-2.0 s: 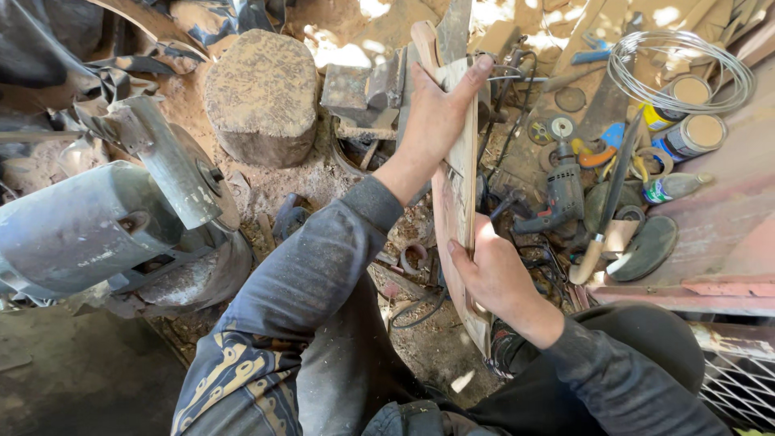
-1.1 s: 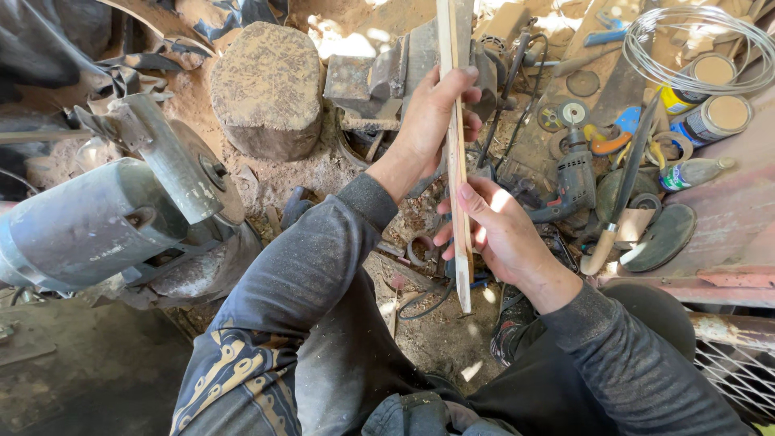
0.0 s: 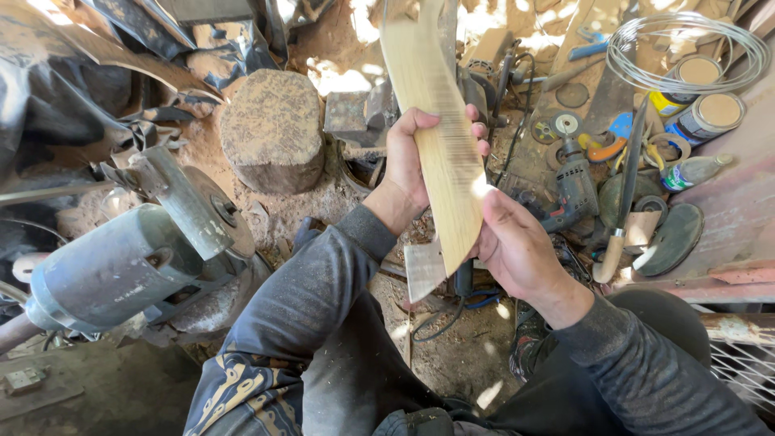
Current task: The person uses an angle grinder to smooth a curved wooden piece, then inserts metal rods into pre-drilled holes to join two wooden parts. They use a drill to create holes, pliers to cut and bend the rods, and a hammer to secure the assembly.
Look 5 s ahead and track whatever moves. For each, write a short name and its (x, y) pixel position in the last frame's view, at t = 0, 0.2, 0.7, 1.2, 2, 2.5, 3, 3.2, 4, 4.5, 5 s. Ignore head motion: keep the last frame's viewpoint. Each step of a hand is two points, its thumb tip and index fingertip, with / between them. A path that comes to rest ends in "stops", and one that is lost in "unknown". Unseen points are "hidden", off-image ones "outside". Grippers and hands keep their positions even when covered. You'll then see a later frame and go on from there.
curved two-layer wooden piece: (438, 133) (440, 162) (508, 195) (495, 234) (466, 221) (466, 224) (479, 243) (477, 244) (469, 234) stops
left hand: (434, 118)/(475, 110) (433, 124)/(472, 121) (476, 172)/(489, 233) (498, 179)/(540, 194) (495, 220)/(502, 218) (497, 226)/(508, 225) (505, 220)/(535, 211) (500, 204)/(525, 193) (488, 210)/(525, 186) (494, 213)/(521, 197) (488, 219)/(511, 202)
right hand: (491, 195)/(459, 193) (479, 206)/(496, 161) (520, 200)/(540, 178) (488, 224)/(498, 187) (453, 259)/(466, 205) (458, 261)/(477, 191) (467, 251)/(480, 200) (466, 247)/(470, 214) (473, 244)/(469, 216) (478, 246)/(469, 226) (476, 247)/(472, 245)

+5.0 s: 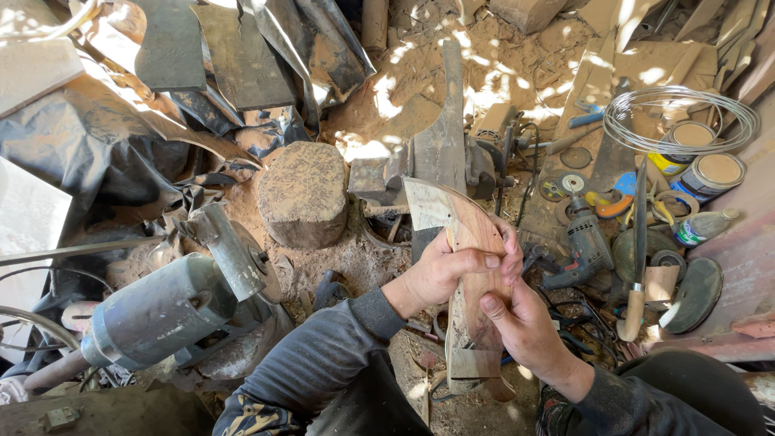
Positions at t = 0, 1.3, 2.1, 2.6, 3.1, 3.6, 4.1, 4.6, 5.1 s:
curved two-layer wooden piece: (475, 281) (468, 267) (430, 304) (431, 307) (442, 315) (467, 335) (482, 336) stops
gray electric drill: (587, 240) (587, 240) (587, 240) (590, 240) (719, 264) (659, 276) (512, 279) (517, 279) (499, 270)
left hand: (490, 266)/(509, 252) (483, 242)/(498, 228) (431, 275)/(446, 268) (422, 277)/(449, 270) (433, 279)/(451, 270) (463, 291)/(477, 287) (474, 293)/(489, 295) stops
right hand: (487, 297)/(483, 296) (513, 281)/(513, 258) (575, 264)/(571, 284) (599, 246)/(594, 253) (741, 278)/(718, 279) (727, 380)/(721, 372) (560, 334)/(581, 329) (571, 331)/(595, 328) (548, 313)/(557, 304)

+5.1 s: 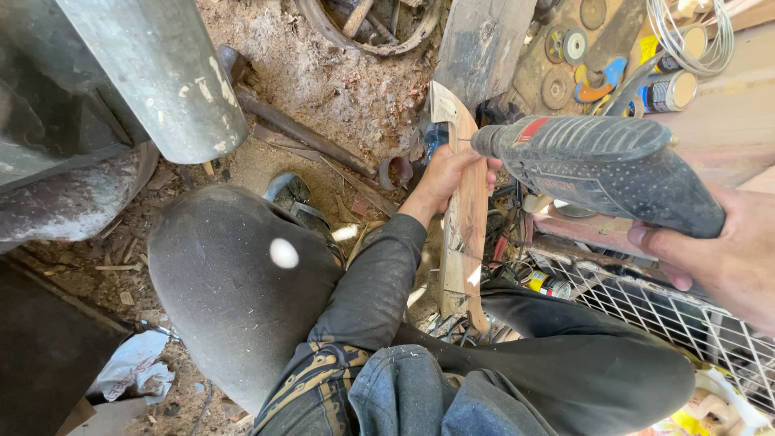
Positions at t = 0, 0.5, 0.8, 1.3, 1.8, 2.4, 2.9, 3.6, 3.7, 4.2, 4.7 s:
gray electric drill: (593, 165) (595, 166) (596, 163) (598, 159) (599, 162) (591, 153) (587, 146) (583, 145) (583, 145) (559, 145) (569, 143)
right hand: (636, 237)/(642, 227) (641, 243)/(644, 229) (642, 240)/(645, 219) (635, 233)/(647, 230) (630, 238)/(642, 232) (624, 226)/(625, 215) (615, 214)/(619, 209) (610, 211)/(633, 219) (609, 210)/(627, 217) (586, 203)/(602, 213) (597, 208)/(609, 211)

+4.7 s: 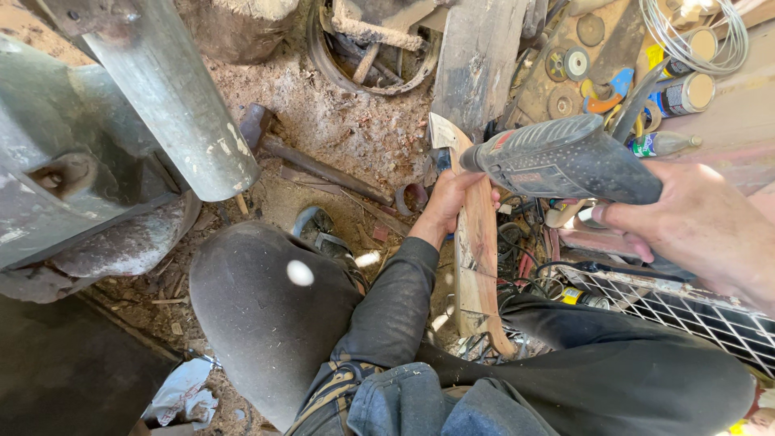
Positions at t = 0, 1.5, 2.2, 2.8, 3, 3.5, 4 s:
curved two-layer wooden piece: (476, 230) (470, 227) (541, 137) (595, 108) (582, 115) (475, 131) (365, 45)
gray electric drill: (559, 157) outside (595, 157) (577, 167) stops
left hand: (481, 171)/(493, 174) (482, 168)/(490, 169) (574, 118)/(566, 114) (627, 83)/(603, 74) (609, 88)/(589, 80) (480, 78)/(467, 86) outside
right hand: (595, 215)/(610, 218) outside/(760, 208) (579, 166)/(567, 154) (591, 186)/(563, 195) (577, 203)/(564, 212) (515, 219)/(511, 224) (480, 217)/(475, 223)

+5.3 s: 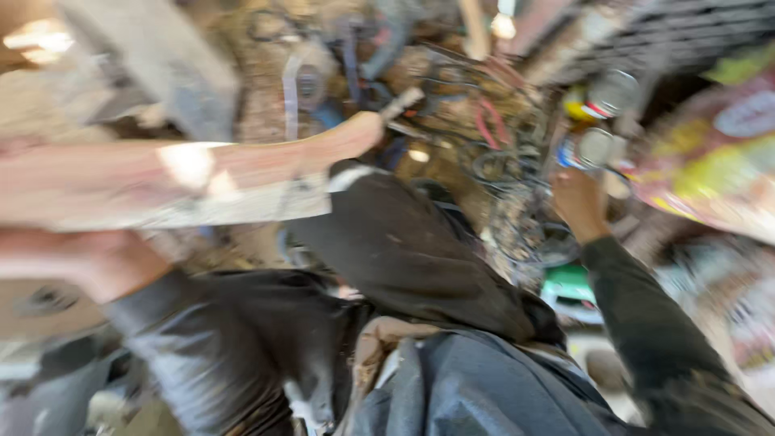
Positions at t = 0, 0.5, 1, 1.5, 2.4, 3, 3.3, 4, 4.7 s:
curved two-layer wooden piece: (121, 184) (199, 150) (196, 149) (74, 266) outside outside outside outside (56, 345)
bent metal rod: hidden (342, 133) (294, 152) (191, 110) (147, 239) (89, 260) (69, 268) (3, 340) hidden
left hand: outside (49, 198)/(59, 188) (73, 198)/(74, 192) outside outside outside outside outside (10, 361)/(1, 356)
right hand: (546, 176)/(551, 176) (283, 205)/(268, 135) (235, 232)/(228, 206) (354, 148)/(345, 135) (347, 210)/(336, 205) outside (366, 66)/(380, 46) (242, 116)/(224, 52) (392, 86)/(401, 67)

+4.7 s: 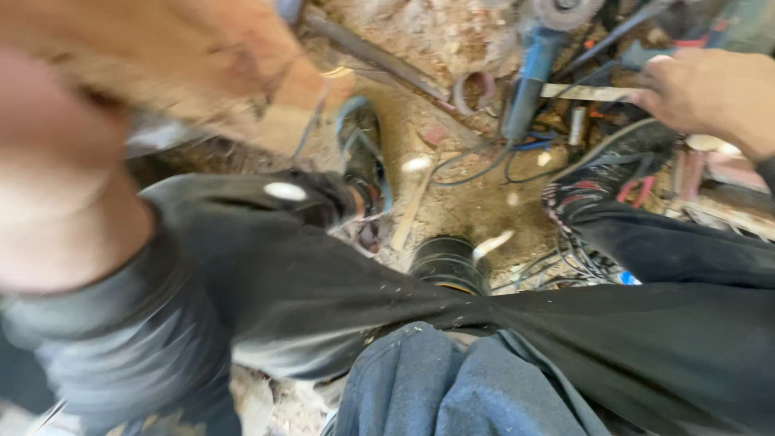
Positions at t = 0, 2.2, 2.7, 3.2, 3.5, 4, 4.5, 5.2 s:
curved two-layer wooden piece: (157, 61) hidden hidden (174, 204) (30, 32) (191, 50) (498, 77) (494, 120)
blue-handled pliers: (530, 142) (530, 142) (520, 140) (506, 156) (497, 191) (426, 320) (445, 353) (445, 353)
bent metal rod: hidden hidden hidden (467, 46) outside (692, 83) (746, 150) outside
right hand: (640, 98)/(661, 87) (547, 92)/(554, 99) (524, 130)/(516, 147) (517, 136)/(519, 142) (493, 177)/(505, 195) (458, 318)/(442, 257) (699, 302)/outside (746, 318)/(764, 285)

